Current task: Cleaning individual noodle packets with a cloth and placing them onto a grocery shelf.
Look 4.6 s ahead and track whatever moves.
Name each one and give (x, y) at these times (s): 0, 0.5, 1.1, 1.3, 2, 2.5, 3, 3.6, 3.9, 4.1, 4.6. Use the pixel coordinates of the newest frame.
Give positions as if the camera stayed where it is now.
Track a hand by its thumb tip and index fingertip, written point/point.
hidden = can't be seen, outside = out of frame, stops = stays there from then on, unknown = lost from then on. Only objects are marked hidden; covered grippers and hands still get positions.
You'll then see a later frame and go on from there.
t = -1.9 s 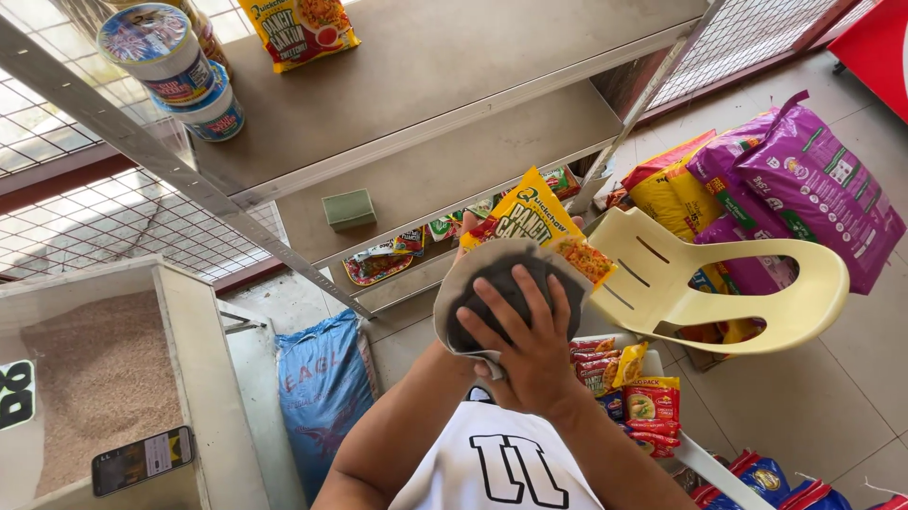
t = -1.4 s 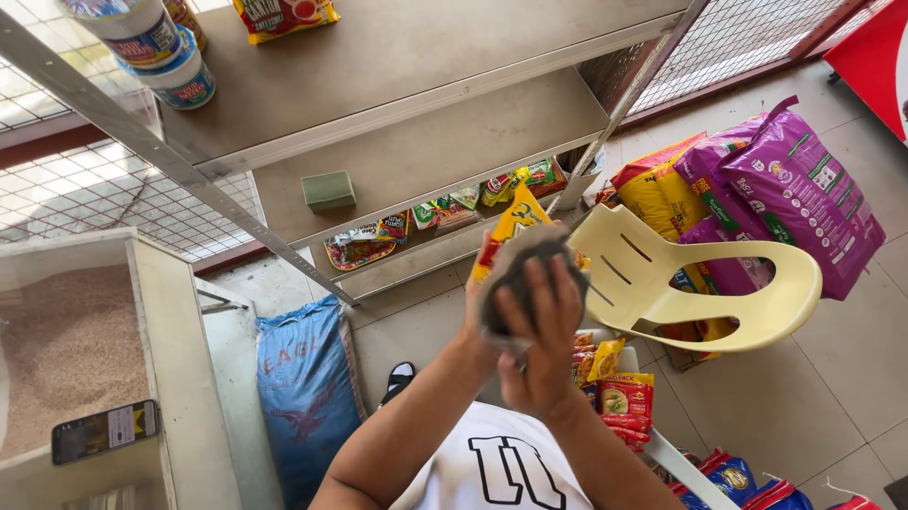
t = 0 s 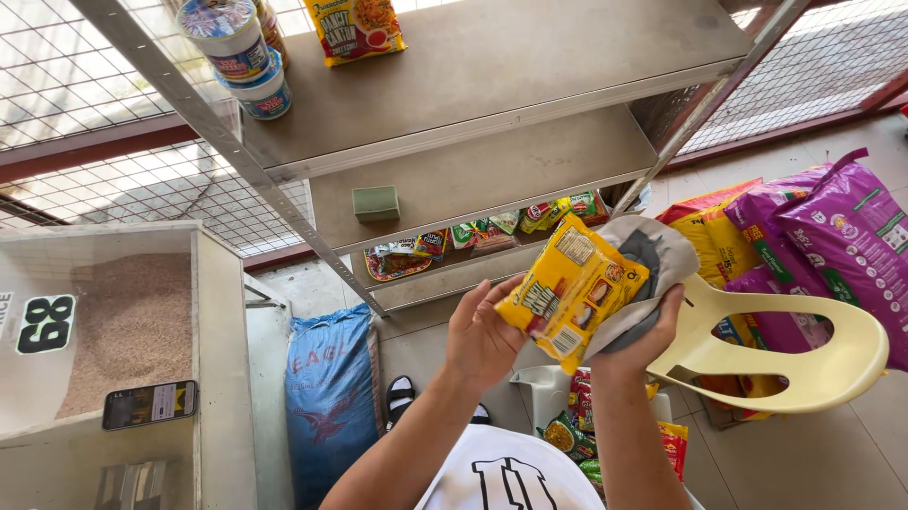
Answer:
grey cleaning cloth: (645, 276) (577, 256) (554, 271) (494, 308) (505, 278) (509, 281) (487, 289) (456, 200) (407, 200) (432, 202) (422, 239)
yellow Pancit Canton noodle packet: (570, 292) (528, 295) (515, 298) (530, 254) (486, 322) (502, 252) (527, 230) (444, 233) (446, 186) (427, 212) (424, 224)
left hand: (486, 285)/(521, 277) (477, 276)/(549, 291) (492, 286)/(532, 277) (491, 277)/(544, 265) (473, 289)/(518, 266) (474, 283)/(520, 265) (494, 255)/(543, 247) (429, 221)/(466, 217) (430, 226)/(468, 223) (408, 208)/(444, 204) (405, 215)/(453, 218)
right hand: (682, 286)/(653, 246) (584, 283)/(584, 236) (539, 309)/(542, 256) (466, 359)/(466, 297) (488, 318)/(482, 278) (499, 326)/(490, 282) (465, 327)/(459, 278) (443, 222)/(454, 186) (381, 229)/(394, 186) (402, 237)/(415, 201) (380, 276)/(395, 238)

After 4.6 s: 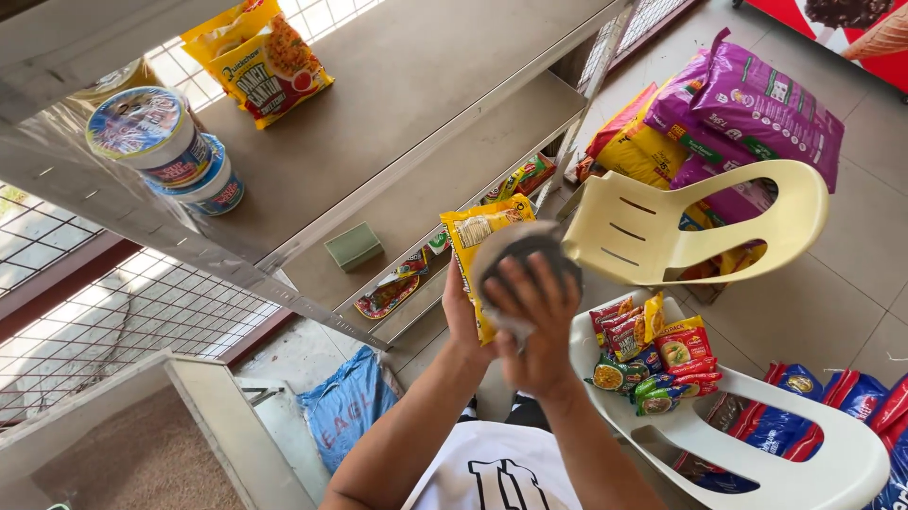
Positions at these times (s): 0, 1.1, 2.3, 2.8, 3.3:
grey cleaning cloth: (522, 272) (630, 269) (719, 318) (697, 339) (669, 332)
yellow Pancit Canton noodle packet: (480, 255) (554, 261) (651, 289) (680, 306) (603, 280)
left hand: (456, 255)/(506, 236) (562, 262)/(599, 243) (674, 297)/(615, 253) (690, 327)/(631, 260) (610, 300)/(580, 278)
right hand: (500, 329)/(489, 283) (640, 339)/(586, 294) (784, 323)/(686, 265) (705, 272)/(655, 257) (697, 298)/(650, 279)

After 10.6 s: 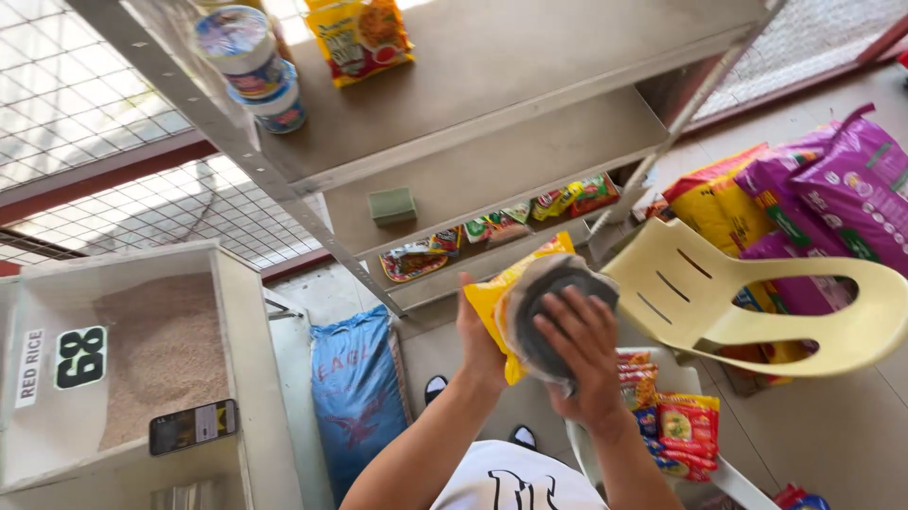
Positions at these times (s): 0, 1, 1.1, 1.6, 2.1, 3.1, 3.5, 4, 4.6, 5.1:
grey cleaning cloth: (556, 315) (353, 262) (368, 244) (348, 216) (344, 229) (250, 279) (266, 239) (317, 270) (519, 316) (679, 364)
yellow Lucky Me noodle packet: (511, 300) (360, 240) (360, 261) (332, 263) (340, 289) (289, 350) (277, 303) (407, 226) (496, 282) (611, 325)
left hand: (465, 279)/(538, 270) (332, 243)/(378, 219) (325, 243)/(371, 217) (292, 246)/(326, 212) (302, 269)/(322, 230) (229, 292)/(260, 256) (242, 257)/(279, 222) (326, 230)/(367, 217) (450, 253)/(511, 249) (570, 287)/(641, 292)
right hand: (541, 360)/(538, 317) (350, 304)/(348, 227) (367, 280)/(364, 213) (371, 261)/(331, 213) (360, 266)/(309, 211) (272, 316)/(208, 267) (262, 287)/(225, 230) (317, 312)/(293, 254) (496, 382)/(481, 326) (633, 420)/(631, 367)

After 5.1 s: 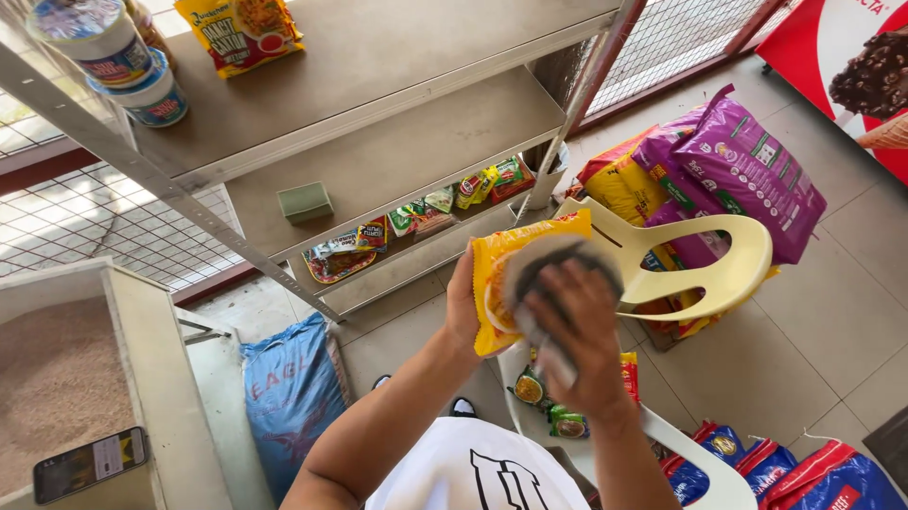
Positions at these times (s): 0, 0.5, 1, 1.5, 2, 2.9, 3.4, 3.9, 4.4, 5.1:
grey cleaning cloth: (559, 293) (552, 294) (498, 251) (421, 228) (404, 225) (357, 228) (403, 264) (434, 291) (459, 320) (485, 267)
yellow Lucky Me noodle packet: (511, 276) (505, 273) (463, 256) (402, 234) (381, 232) (444, 220) (459, 232) (490, 249) (499, 265) (438, 295)
left hand: (471, 246)/(534, 242) (474, 245)/(534, 237) (427, 219)/(485, 212) (380, 200)/(435, 200) (359, 192)/(412, 192) (375, 210)/(416, 207) (402, 235)/(443, 227) (426, 254)/(452, 245) (440, 294)/(468, 261) (390, 267)/(450, 244)
right hand: (526, 351)/(519, 303) (517, 346)/(512, 299) (480, 291)/(477, 238) (396, 282)/(389, 230) (375, 264)/(372, 228) (333, 276)/(335, 224) (371, 300)/(374, 250) (430, 333)/(409, 295) (445, 366)/(431, 314) (478, 307)/(464, 274)

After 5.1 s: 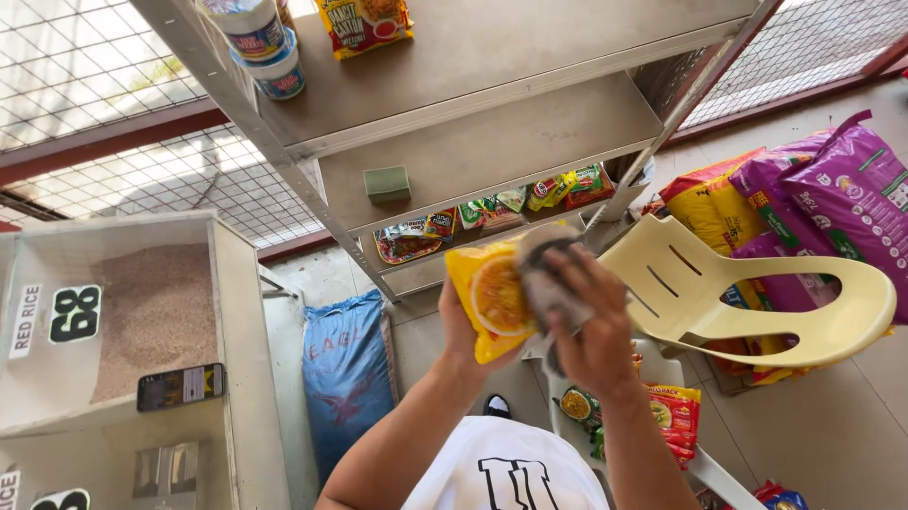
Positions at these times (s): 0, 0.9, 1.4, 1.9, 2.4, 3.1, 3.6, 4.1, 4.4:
grey cleaning cloth: (553, 276) (436, 223) (480, 214) (509, 217) (485, 197) (441, 202) (510, 238) (551, 295) (616, 279)
yellow Lucky Me noodle packet: (499, 295) (524, 233) (456, 269) (487, 274) (464, 241) (452, 183) (495, 213) (576, 248) (560, 321)
left hand: (458, 260)/(521, 247) (472, 217)/(509, 220) (471, 215)/(511, 227) (478, 223)/(525, 243) (449, 194)/(496, 205) (414, 165)/(464, 163) (464, 185)/(519, 193) (507, 242)/(556, 241) (553, 285)/(598, 281)
right hand: (540, 314)/(531, 279) (409, 269)/(401, 225) (447, 235)/(463, 200) (481, 236)/(493, 207) (458, 213)/(468, 189) (407, 242)/(425, 186) (478, 279)/(482, 229) (525, 345)/(518, 293) (606, 301)/(609, 251)

